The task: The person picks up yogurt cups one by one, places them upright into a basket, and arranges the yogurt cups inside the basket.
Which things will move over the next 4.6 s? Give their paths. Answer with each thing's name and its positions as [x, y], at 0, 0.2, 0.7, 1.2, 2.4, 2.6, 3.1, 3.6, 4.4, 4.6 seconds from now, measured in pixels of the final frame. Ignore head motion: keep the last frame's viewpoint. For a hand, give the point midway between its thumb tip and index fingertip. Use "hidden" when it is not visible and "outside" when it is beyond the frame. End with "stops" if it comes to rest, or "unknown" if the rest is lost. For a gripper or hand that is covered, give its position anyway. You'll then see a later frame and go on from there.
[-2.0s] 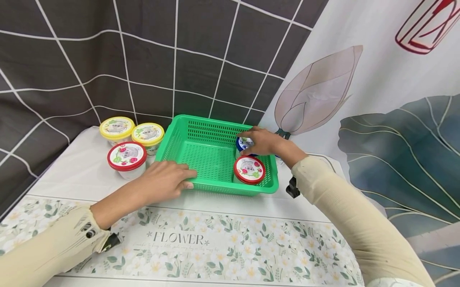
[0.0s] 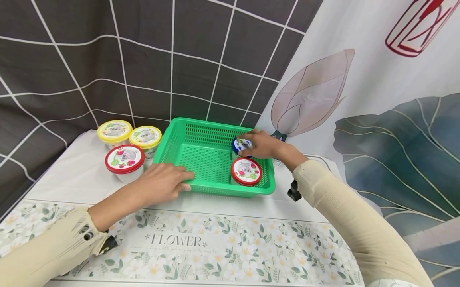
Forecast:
right hand: [241, 146] [245, 143] [256, 140] [269, 143] [275, 151] stops

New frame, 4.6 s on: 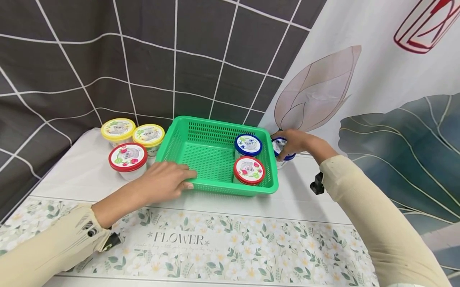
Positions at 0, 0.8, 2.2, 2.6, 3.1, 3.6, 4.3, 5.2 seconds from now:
yogurt cup with blue lid: [282, 151] [287, 151] [291, 133] [287, 131] [276, 129] [260, 129] [243, 135] [223, 150]
right hand: [278, 148] [284, 148] [288, 128] [284, 126] [274, 123] [258, 123] [239, 130] [220, 146]

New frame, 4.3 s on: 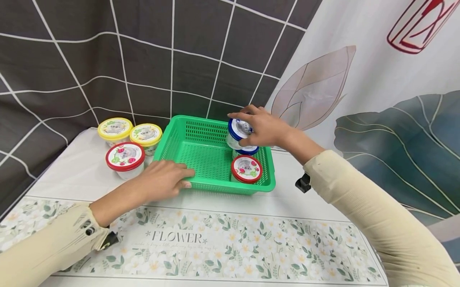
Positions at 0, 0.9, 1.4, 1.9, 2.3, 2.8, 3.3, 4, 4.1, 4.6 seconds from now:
yogurt cup with blue lid: [240, 134] [221, 149] [217, 157] [216, 162] [214, 163] [213, 165] [211, 165] [211, 167] [212, 167] [215, 169]
right hand: [236, 129] [218, 145] [214, 155] [212, 160] [210, 160] [207, 163] [205, 165] [206, 166] [207, 166] [210, 167]

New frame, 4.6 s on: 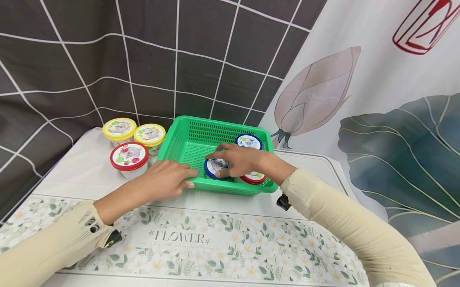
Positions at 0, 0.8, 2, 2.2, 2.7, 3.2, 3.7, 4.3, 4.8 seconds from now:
left hand: [196, 185] [195, 184] [165, 150] [156, 149] [146, 156] [142, 159] [142, 160] [144, 159] [140, 159]
right hand: [213, 167] [214, 167] [241, 183] [244, 191] [248, 190] stops

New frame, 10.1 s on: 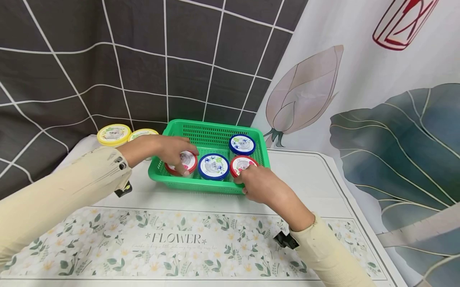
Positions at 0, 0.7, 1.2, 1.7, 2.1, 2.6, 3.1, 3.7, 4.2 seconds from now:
left hand: [196, 166] [190, 151] [174, 139] [146, 131] [130, 134] [127, 134] [127, 134] [122, 134] unknown

